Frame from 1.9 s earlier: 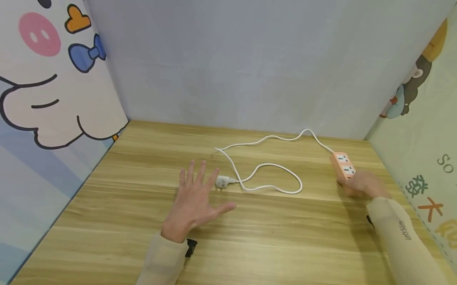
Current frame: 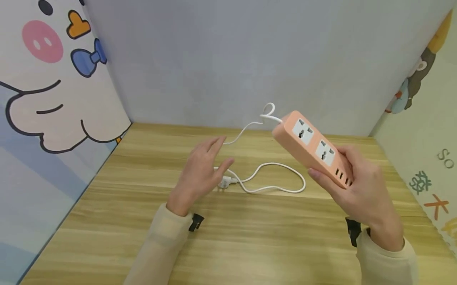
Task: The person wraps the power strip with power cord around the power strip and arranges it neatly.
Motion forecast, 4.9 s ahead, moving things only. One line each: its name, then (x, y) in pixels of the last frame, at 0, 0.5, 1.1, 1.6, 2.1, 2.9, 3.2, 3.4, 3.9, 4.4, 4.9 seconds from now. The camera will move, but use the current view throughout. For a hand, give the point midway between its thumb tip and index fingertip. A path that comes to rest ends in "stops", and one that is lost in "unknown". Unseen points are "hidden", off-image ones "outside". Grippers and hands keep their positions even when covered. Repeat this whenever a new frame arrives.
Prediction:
pink power strip with white cord: (315, 149) (290, 172) (296, 168) (313, 157) (304, 168) (277, 192) (273, 199) (271, 205) (263, 213) stops
left hand: (227, 148) (232, 146) (246, 183) (247, 192) (243, 191) (251, 182) (249, 176) stops
right hand: (312, 164) (289, 183) (295, 179) (309, 169) (301, 178) (277, 198) (273, 205) (272, 211) (269, 219) (269, 219) (267, 216)

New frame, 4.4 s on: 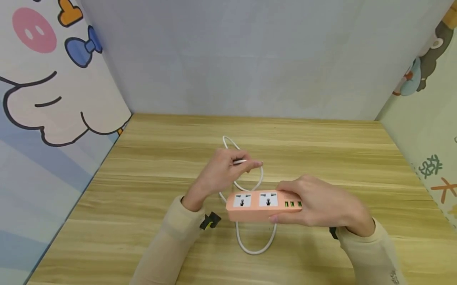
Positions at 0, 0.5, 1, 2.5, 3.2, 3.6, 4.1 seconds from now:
pink power strip with white cord: (264, 204) (266, 202) (267, 196) (271, 179) (277, 168) (280, 162) (284, 154)
left hand: (250, 168) (252, 168) (251, 168) (257, 168) (256, 168) (260, 167) (263, 169)
right hand: (273, 210) (271, 206) (270, 201) (275, 188) (278, 177) (281, 171) (285, 164)

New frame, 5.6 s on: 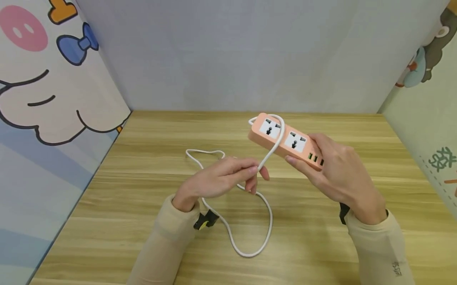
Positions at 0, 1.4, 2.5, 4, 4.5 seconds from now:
pink power strip with white cord: (288, 142) (290, 144) (291, 147) (287, 155) (285, 157)
left hand: (258, 174) (254, 177) (246, 165) (234, 156) (230, 155)
right hand: (290, 151) (291, 154) (290, 157) (286, 165) (285, 166)

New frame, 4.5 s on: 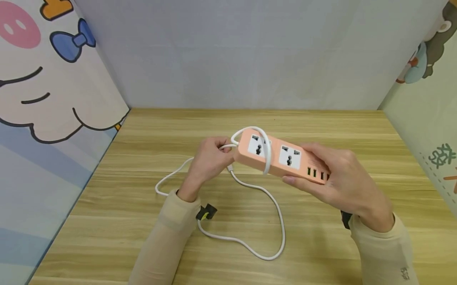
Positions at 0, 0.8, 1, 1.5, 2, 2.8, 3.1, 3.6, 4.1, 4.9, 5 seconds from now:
pink power strip with white cord: (283, 158) (281, 158) (280, 161) (276, 169) (269, 178) (260, 187) (260, 187) (259, 188) (260, 186) (261, 182) (262, 182)
right hand: (283, 166) (283, 167) (282, 170) (277, 178) (272, 187) (267, 195) (268, 195) (268, 197) (266, 194) (269, 190) (270, 190)

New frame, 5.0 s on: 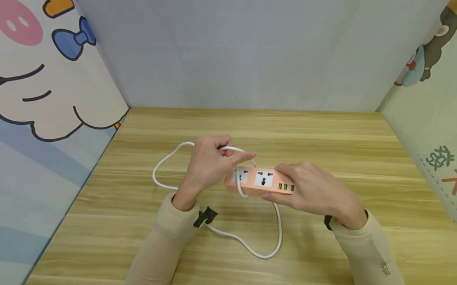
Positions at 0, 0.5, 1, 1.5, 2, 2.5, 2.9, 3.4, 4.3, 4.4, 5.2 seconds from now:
pink power strip with white cord: (260, 182) (265, 174) (267, 166) (270, 161) (272, 156) (272, 154) (271, 154) (273, 151) (277, 146) (280, 143) (281, 140)
left hand: (235, 157) (237, 158) (238, 159) (240, 161) (245, 164) (247, 166) (243, 169) (247, 171) (253, 171) (255, 171) (258, 169)
right hand: (268, 189) (270, 183) (270, 175) (276, 171) (278, 167) (278, 166) (279, 166) (279, 162) (283, 158) (284, 157) (285, 150)

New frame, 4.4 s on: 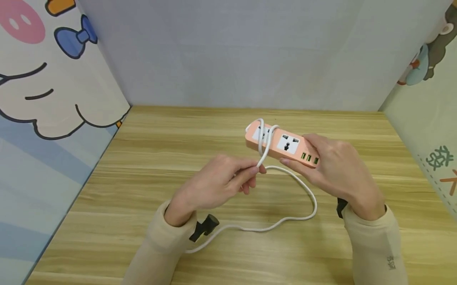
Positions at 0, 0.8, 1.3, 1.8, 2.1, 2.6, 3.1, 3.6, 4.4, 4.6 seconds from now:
left hand: (257, 172) (260, 170) (261, 169) (262, 172) (261, 175) (257, 174) (252, 170) (251, 166) (247, 160) (245, 159)
right hand: (286, 158) (287, 152) (291, 150) (290, 150) (289, 150) (287, 150) (286, 151) (287, 151) stops

